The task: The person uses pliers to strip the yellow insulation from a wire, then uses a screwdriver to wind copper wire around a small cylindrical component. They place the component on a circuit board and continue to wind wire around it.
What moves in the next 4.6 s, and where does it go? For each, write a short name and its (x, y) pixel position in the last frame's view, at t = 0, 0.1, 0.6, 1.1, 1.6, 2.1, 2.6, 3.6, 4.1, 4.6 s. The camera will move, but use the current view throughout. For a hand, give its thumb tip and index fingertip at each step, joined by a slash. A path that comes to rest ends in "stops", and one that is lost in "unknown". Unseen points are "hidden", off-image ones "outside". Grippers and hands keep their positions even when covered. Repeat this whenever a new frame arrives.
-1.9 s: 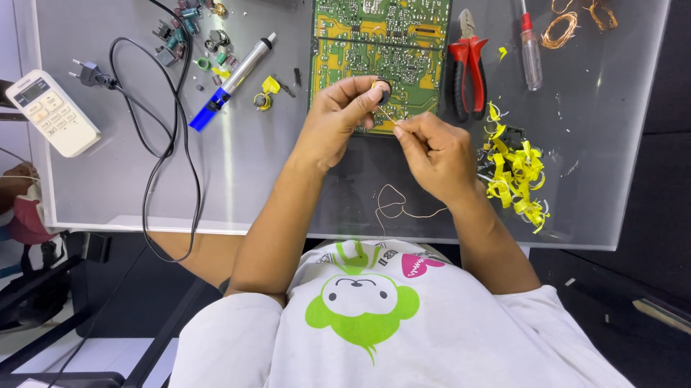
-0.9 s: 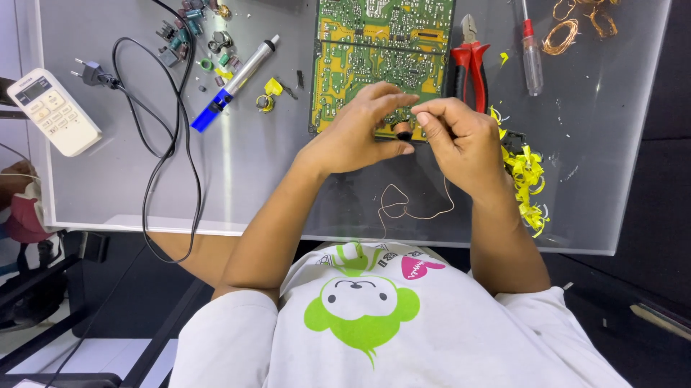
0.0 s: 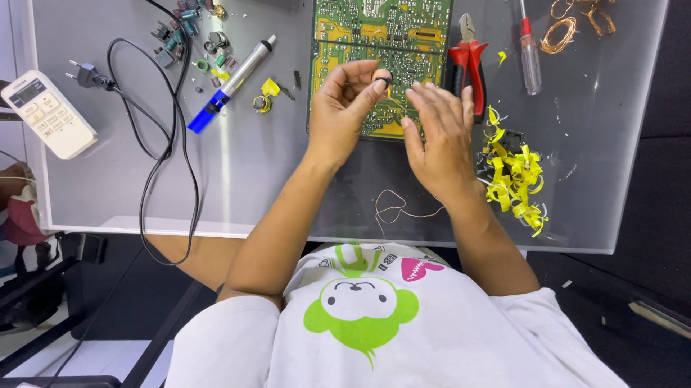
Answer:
small black cylindrical copper coil: (382, 79) (393, 86) (377, 100) (376, 128) (357, 85) (383, 129) (371, 103) (382, 105) (363, 100) (363, 119)
long thin copper wire strand: (417, 216) (417, 216) (422, 226) (429, 225) (434, 219) (435, 219) (435, 222) (439, 225) stops
left hand: (382, 85)/(376, 65) (392, 94)/(386, 71) (380, 94)/(378, 90) (387, 135)/(391, 111) (350, 82)/(352, 74) (387, 127)/(391, 102) (368, 98)/(372, 93) (379, 109)/(386, 83) (369, 97)/(357, 92) (373, 123)/(368, 113)
right hand: (405, 120)/(406, 92) (395, 117)/(402, 93) (391, 129)/(388, 129) (421, 117)/(420, 115) (420, 128)/(414, 120) (389, 125)/(387, 121) (386, 140)/(385, 142) (392, 124)/(399, 112) (386, 136)/(391, 139) (414, 121)/(418, 125)

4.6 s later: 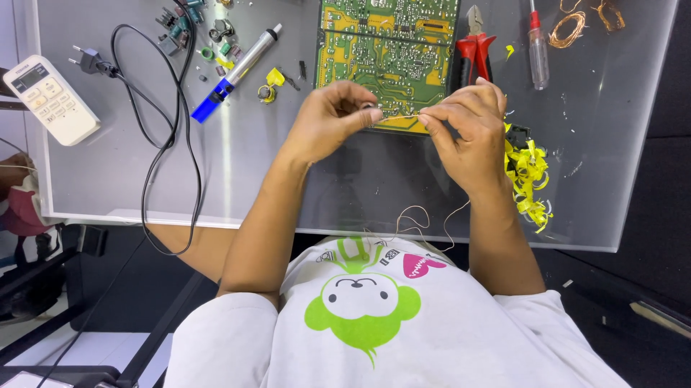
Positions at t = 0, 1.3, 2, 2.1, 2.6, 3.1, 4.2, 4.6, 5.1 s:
small black cylindrical copper coil: (369, 110) (373, 106) (371, 104) (375, 112) (376, 99) (368, 108) (347, 92) (346, 97) (339, 110)
long thin copper wire strand: (446, 222) (447, 231) (448, 232) (449, 231) (448, 232) (434, 233) (469, 200) stops
left hand: (380, 114)/(374, 104) (378, 110)/(374, 84) (366, 110)/(372, 79) (371, 119)/(383, 100) (377, 112)/(372, 94) (382, 119)/(374, 105) (347, 97)/(345, 88) (342, 101)/(351, 89) (332, 124)/(354, 88)
right hand: (421, 112)/(425, 117) (399, 119)/(401, 116) (436, 106)/(440, 108) (443, 102)/(448, 109) (416, 112)/(434, 60) (378, 116)/(393, 116) (434, 92)/(442, 103) (438, 94)/(446, 105) (437, 95)/(448, 106)

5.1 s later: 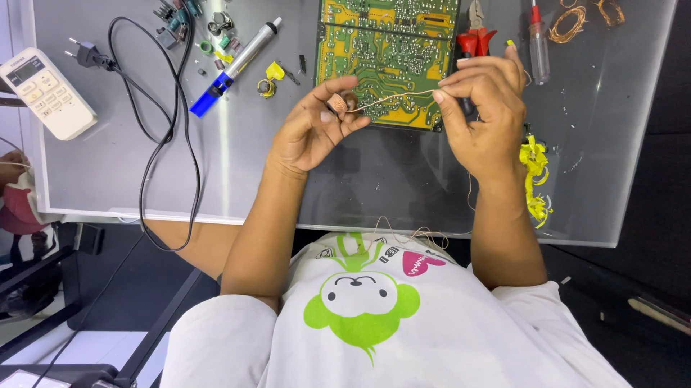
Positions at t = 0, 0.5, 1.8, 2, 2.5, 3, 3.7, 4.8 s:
small black cylindrical copper coil: (339, 103) (347, 82) (374, 111) (349, 78) (340, 89) (370, 99) (351, 77) (371, 94)
long thin copper wire strand: (470, 194) (471, 195) (459, 61) (459, 71) (448, 74) (480, 41) (478, 50) (498, 87)
left hand: (332, 118)/(354, 82) (346, 80)/(341, 60) (385, 124)/(385, 94) (343, 84)/(347, 71) (337, 90)/(334, 84) (372, 110)/(371, 89) (345, 82)/(345, 69) (370, 104)/(368, 79)
right hand: (438, 88)/(449, 99) (448, 92)/(454, 102) (420, 88)/(411, 86) (429, 99)/(422, 90) (469, 75)/(462, 68) (420, 121)/(433, 63) (423, 100)/(418, 96) (391, 100)/(385, 95)

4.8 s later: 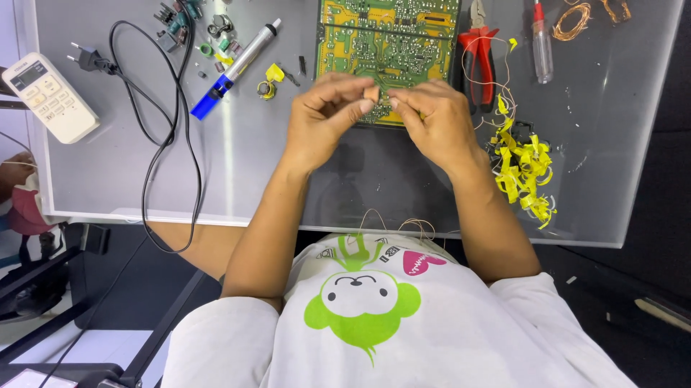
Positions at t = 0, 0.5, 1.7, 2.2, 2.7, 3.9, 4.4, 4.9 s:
small black cylindrical copper coil: (371, 95) (365, 95) (352, 78) (361, 103) (360, 92) (385, 117) (364, 95) (389, 122)
long thin copper wire strand: (501, 86) (526, 84) (519, 98) (538, 109) (515, 112) (522, 114) (527, 106) (542, 115)
left hand: (371, 105)/(369, 80) (366, 98)/(365, 85) (353, 80)/(350, 70) (363, 108)/(359, 94) (361, 95)/(357, 88) (382, 120)/(386, 105) (358, 91)/(361, 81) (391, 126)/(388, 104)
right hand: (392, 100)/(387, 95) (420, 91)/(417, 88) (390, 134)/(389, 134) (438, 85)/(439, 62) (368, 134)/(372, 137) (399, 101)/(401, 103) (395, 144)/(402, 148) (396, 133)/(389, 120)

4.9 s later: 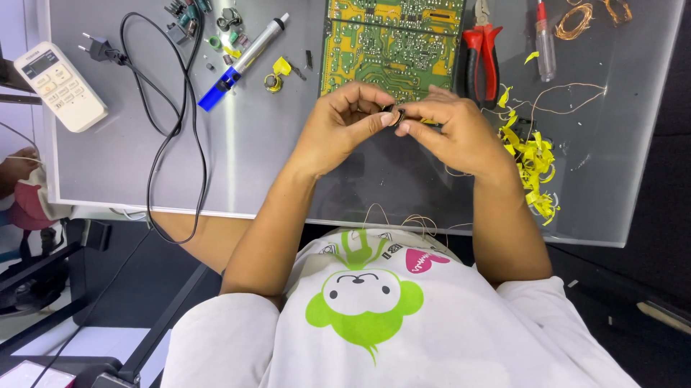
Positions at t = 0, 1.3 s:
left hand: (396, 119)/(394, 98) (382, 120)/(383, 102)
right hand: (401, 127)/(394, 115) (399, 102)/(394, 100)

